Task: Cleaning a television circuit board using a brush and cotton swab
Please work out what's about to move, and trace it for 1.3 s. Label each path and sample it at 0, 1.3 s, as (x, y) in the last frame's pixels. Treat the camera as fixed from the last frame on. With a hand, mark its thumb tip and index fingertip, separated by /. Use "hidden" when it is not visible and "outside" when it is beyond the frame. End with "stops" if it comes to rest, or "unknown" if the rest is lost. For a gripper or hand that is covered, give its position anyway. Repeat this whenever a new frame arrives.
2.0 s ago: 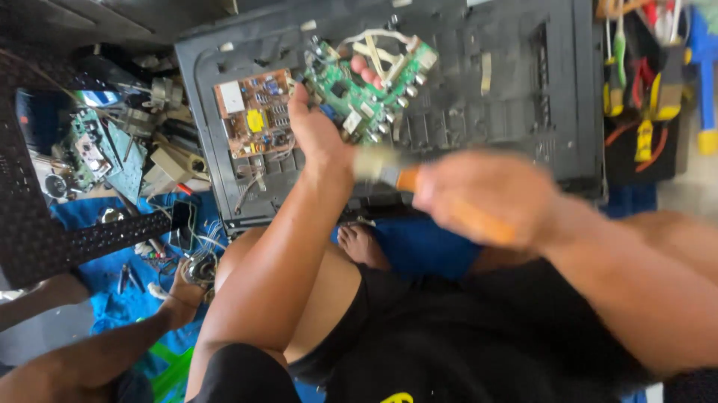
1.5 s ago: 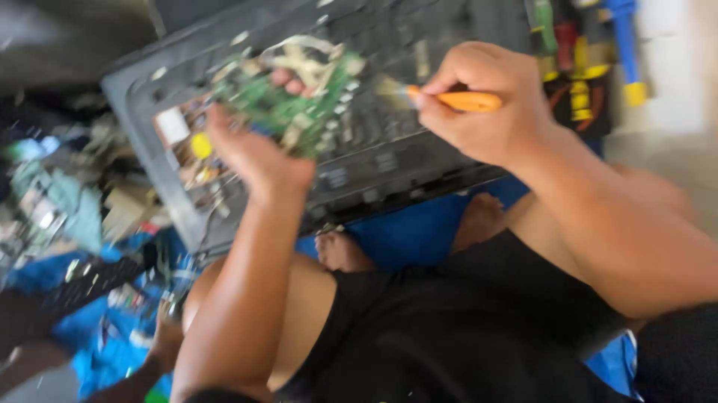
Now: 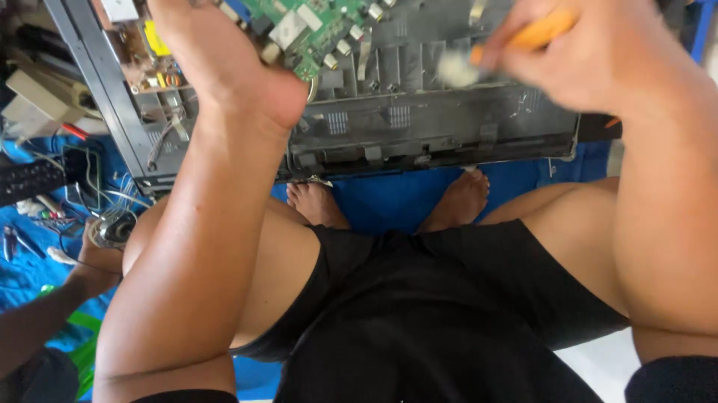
orange-handled paintbrush: (505, 47) (528, 52)
right hand: (484, 55)/(502, 51) (516, 52)/(518, 61)

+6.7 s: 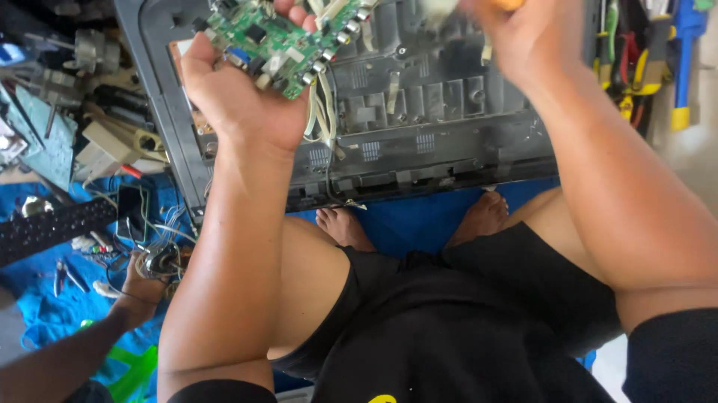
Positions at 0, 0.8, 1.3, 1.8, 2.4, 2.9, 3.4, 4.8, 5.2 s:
green circuit board: (280, 43) (315, 50) (345, 53) (348, 49) (342, 52) (348, 57) (362, 65) (377, 47) (375, 50)
orange-handled paintbrush: (477, 4) (537, 21) outside outside outside outside hidden outside outside
left hand: (213, 32)/(262, 1) (237, 29)/outside (276, 20)/(336, 3) (278, 15)/outside (273, 19)/(335, 1) (280, 21)/(340, 5) (292, 21)/(351, 15) (318, 13)/(387, 3) (314, 13)/(380, 5)
right hand: outside/(499, 10) (540, 3)/(545, 10) outside outside outside outside unknown

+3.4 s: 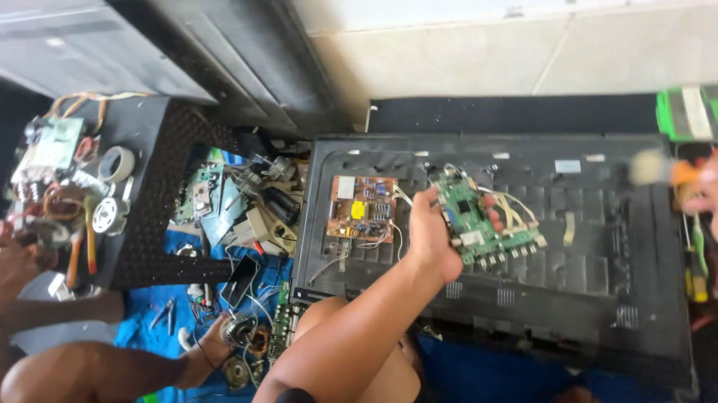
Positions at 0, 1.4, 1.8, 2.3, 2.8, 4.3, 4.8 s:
green circuit board: (477, 221) (490, 212) (488, 214) (490, 208) (488, 207) (474, 191) (484, 210)
orange-handled paintbrush: hidden (693, 188) (663, 199) (562, 225) (531, 220) stops
white and green toothbrush: (702, 237) (702, 237) (702, 237) (702, 237) hidden (687, 214) (558, 244)
left hand: (437, 187)/(477, 191) (455, 186)/(502, 190) (452, 185)/(497, 190) (455, 179)/(496, 178) (457, 186)/(495, 180) (448, 174)/(483, 172) (456, 181)/(496, 183)

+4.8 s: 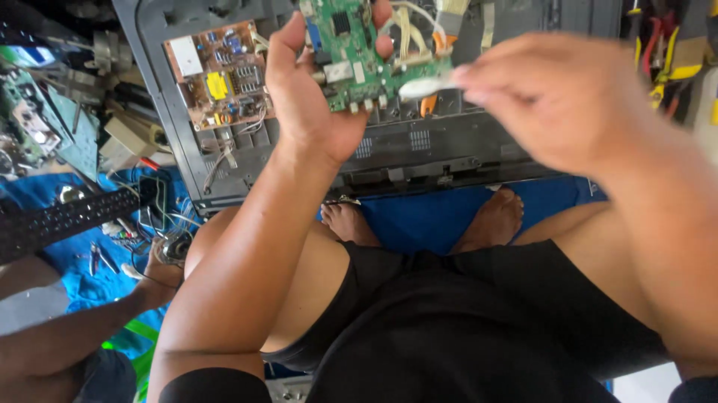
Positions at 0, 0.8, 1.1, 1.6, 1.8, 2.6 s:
green circuit board: (357, 56) (357, 48) (359, 46) (351, 41) (340, 43) (365, 46)
white and green toothbrush: (466, 78) (488, 65) (500, 61) (496, 49) (492, 58) (497, 55)
left hand: (300, 17)/(363, 1) (308, 24)/(363, 1) (310, 26)/outside (304, 24)/outside (294, 23)/outside (316, 16)/outside
right hand: (482, 75)/(472, 72) (481, 77)/(472, 71) (492, 77)/(481, 68) (495, 58)/(487, 55) (510, 55)/(501, 56) (494, 62)/(479, 56)

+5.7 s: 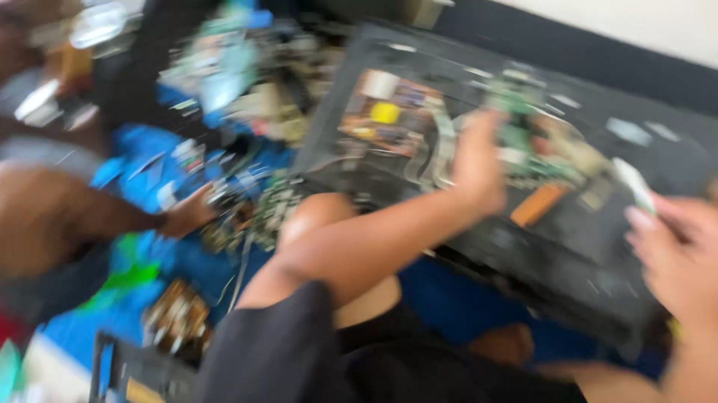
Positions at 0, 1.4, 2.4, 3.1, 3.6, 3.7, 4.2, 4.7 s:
green circuit board: (525, 132) (565, 152) (557, 150) (554, 142) (546, 134) (548, 138) (522, 146) (526, 141)
white and green toothbrush: (648, 204) (636, 233) (635, 226) (633, 227) (603, 240) (608, 239) (596, 240) (629, 213)
left hand: (503, 117)/(512, 118) (543, 131)/(587, 143) (538, 127)/(582, 141) (531, 122)/(579, 131) (524, 119)/(570, 122) (524, 120)/(571, 124) (495, 122)/(529, 120) (500, 118)/(532, 121)
right hand: (634, 219)/(639, 201) (629, 234)/(618, 231) (634, 234)/(627, 224) (630, 242)/(620, 226) (594, 226)/(592, 211) (598, 226)/(598, 213) (589, 245)/(582, 235) (630, 210)/(637, 205)

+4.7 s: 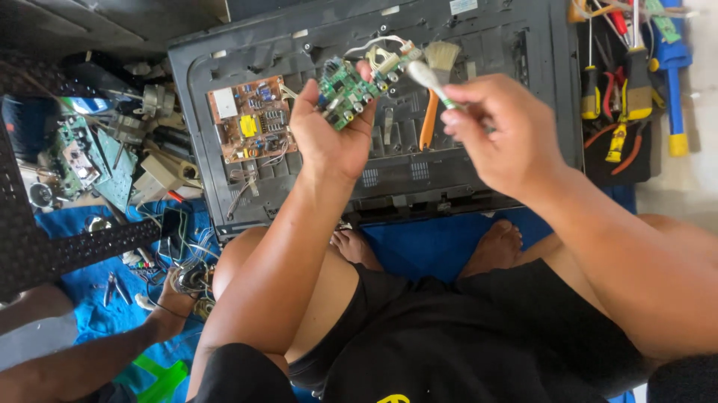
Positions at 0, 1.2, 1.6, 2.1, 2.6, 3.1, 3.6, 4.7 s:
green circuit board: (353, 87) (357, 83) (367, 86) (365, 87) (362, 95) (369, 99) (369, 114) (378, 111)
white and green toothbrush: (454, 106) (417, 129) (412, 138) (440, 108) (490, 74) (438, 130) (472, 111) (439, 125)
left hand: (313, 83)/(345, 66) (325, 89)/(348, 71) (335, 87)/(367, 65) (329, 86)/(366, 66) (324, 77)/(359, 67) (319, 72)/(384, 76) (313, 82)/(379, 52) (315, 74)/(395, 52)
right hand: (455, 103)/(455, 96) (421, 133)/(414, 124) (417, 137)/(413, 133) (438, 119)/(437, 114) (483, 85)/(475, 73) (436, 136)/(428, 133) (468, 119)/(457, 119) (436, 127)/(430, 121)

